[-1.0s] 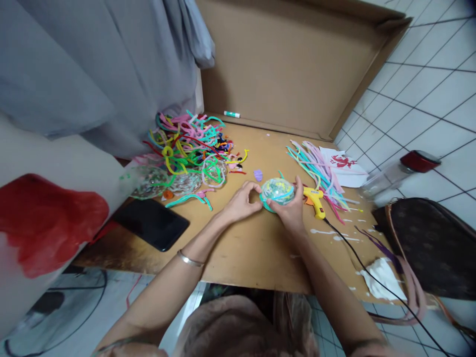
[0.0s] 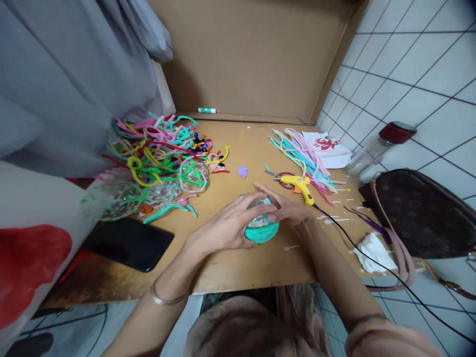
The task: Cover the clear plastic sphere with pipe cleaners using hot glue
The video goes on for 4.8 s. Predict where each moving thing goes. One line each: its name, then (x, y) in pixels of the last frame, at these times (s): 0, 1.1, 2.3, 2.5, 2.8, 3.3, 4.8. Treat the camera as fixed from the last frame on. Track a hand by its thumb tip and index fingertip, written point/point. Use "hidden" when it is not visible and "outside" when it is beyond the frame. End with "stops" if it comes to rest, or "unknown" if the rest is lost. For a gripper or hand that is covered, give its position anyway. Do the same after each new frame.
clear plastic sphere with teal pipe cleaners: (261, 222) (247, 200) (237, 190) (236, 187) (236, 189) (238, 191) (241, 193)
yellow hot glue gun: (300, 183) (300, 183) (298, 182) (296, 181) (300, 181) (285, 183) (279, 183)
left hand: (257, 245)/(275, 210) (249, 216)/(253, 185) (244, 202)/(238, 175) (243, 201)/(235, 173) (243, 202)/(236, 174) (246, 205)/(239, 176) (248, 208)/(242, 177)
right hand: (266, 222)/(250, 185) (258, 199)/(252, 203) (289, 183)/(307, 183) (289, 185)/(309, 185) (295, 186)/(306, 189) (278, 189)/(285, 180) (274, 190)/(279, 180)

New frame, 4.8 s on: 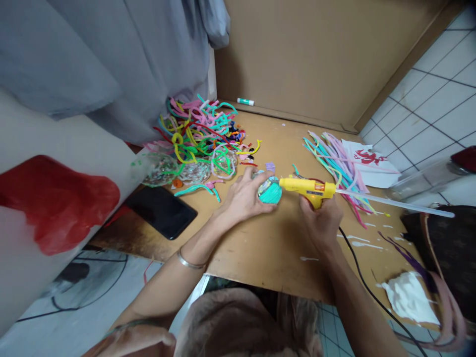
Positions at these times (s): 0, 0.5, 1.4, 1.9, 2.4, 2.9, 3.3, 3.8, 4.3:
yellow hot glue gun: (312, 189) (313, 189) (315, 188) (332, 190) (321, 194) (329, 200) stops
left hand: (272, 207)/(273, 175) (272, 207)/(273, 174) (272, 208)/(273, 174) (272, 207)/(272, 175) (273, 209)/(274, 177) (273, 209)/(278, 180) (273, 209)/(279, 181) (273, 211)/(280, 182) (272, 211)/(280, 185)
right hand: (304, 196)/(311, 186) (304, 196)/(311, 189) (304, 196)/(309, 192) (321, 194)/(328, 197) (317, 193)/(318, 192) (282, 188)/(277, 190) (282, 189)/(277, 193) (281, 193)/(275, 197) (283, 202)/(273, 196)

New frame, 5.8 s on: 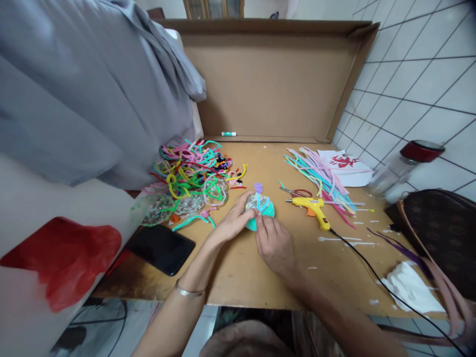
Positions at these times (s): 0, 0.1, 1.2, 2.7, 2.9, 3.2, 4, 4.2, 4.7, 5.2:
left hand: (255, 211)/(253, 193) (255, 213)/(253, 193) (259, 224)/(258, 193) (249, 214)/(244, 205) (247, 211)/(248, 202) (246, 211)/(246, 201) (247, 203)/(247, 202) (246, 205)/(249, 200) (252, 205)/(251, 202) (252, 203)/(251, 203)
right hand: (260, 227)/(254, 217) (258, 228)/(253, 219) (288, 201)/(288, 211) unknown

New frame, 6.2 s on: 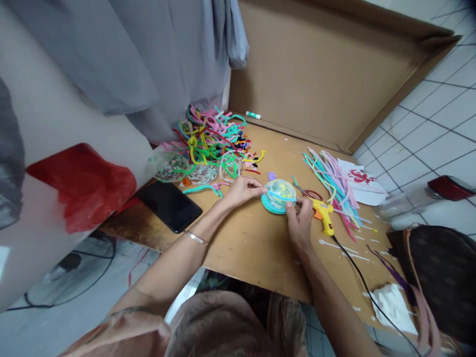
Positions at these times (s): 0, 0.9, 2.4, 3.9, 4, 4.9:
left hand: (269, 191)/(264, 192) (265, 192)/(267, 191) (272, 201)/(270, 185) (265, 201)/(273, 181) (263, 199)/(271, 181) (261, 189)/(256, 184)
right hand: (289, 203)/(294, 202) (284, 203)/(297, 192) (278, 207)/(300, 187) (276, 209)/(297, 187) (279, 209)/(296, 188) (283, 205)/(288, 194)

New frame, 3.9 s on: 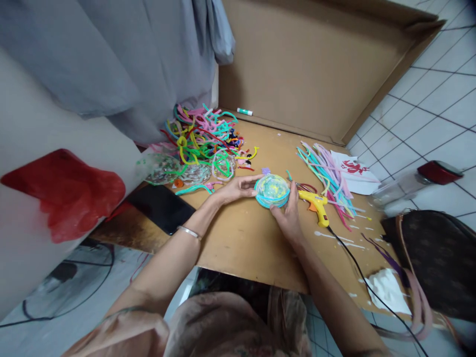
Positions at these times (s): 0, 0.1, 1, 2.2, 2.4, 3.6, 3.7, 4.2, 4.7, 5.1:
clear plastic sphere with teal pipe cleaners: (271, 191) (270, 190) (268, 187) (268, 187) (269, 187) (271, 187) (274, 189) (279, 191) (283, 191) (284, 191)
left hand: (259, 197)/(267, 177) (257, 195)/(264, 177) (255, 185)/(250, 181) (256, 185)/(251, 180) (256, 185)/(251, 180) (260, 185)/(255, 182) (261, 187)/(255, 184) (267, 195)/(260, 187) (273, 201)/(263, 188) (273, 199)/(266, 186)
right hand: (271, 204)/(291, 181) (274, 204)/(289, 182) (278, 200)/(283, 189) (276, 201)/(282, 192) (277, 201)/(282, 192) (278, 199)/(289, 181) (279, 200)/(288, 181) (270, 201)/(302, 177) (270, 199)/(304, 176) (274, 197)/(303, 176)

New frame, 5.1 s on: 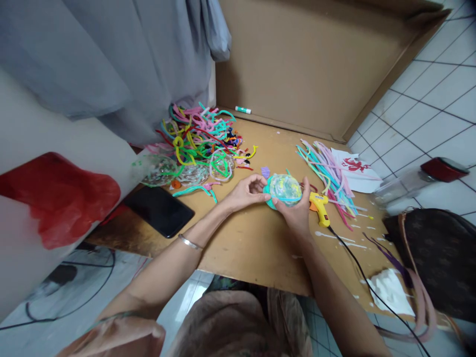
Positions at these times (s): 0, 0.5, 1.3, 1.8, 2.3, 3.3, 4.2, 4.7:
clear plastic sphere with teal pipe cleaners: (283, 191) (277, 193) (278, 194) (278, 194) (269, 186) (255, 180) (261, 182) (261, 185)
left hand: (272, 199)/(264, 186) (270, 206)/(274, 173) (266, 195)/(274, 174) (269, 203)/(274, 173) (253, 180)/(268, 173) (240, 165)/(265, 175) (247, 169)/(267, 174) (251, 172)/(267, 173)

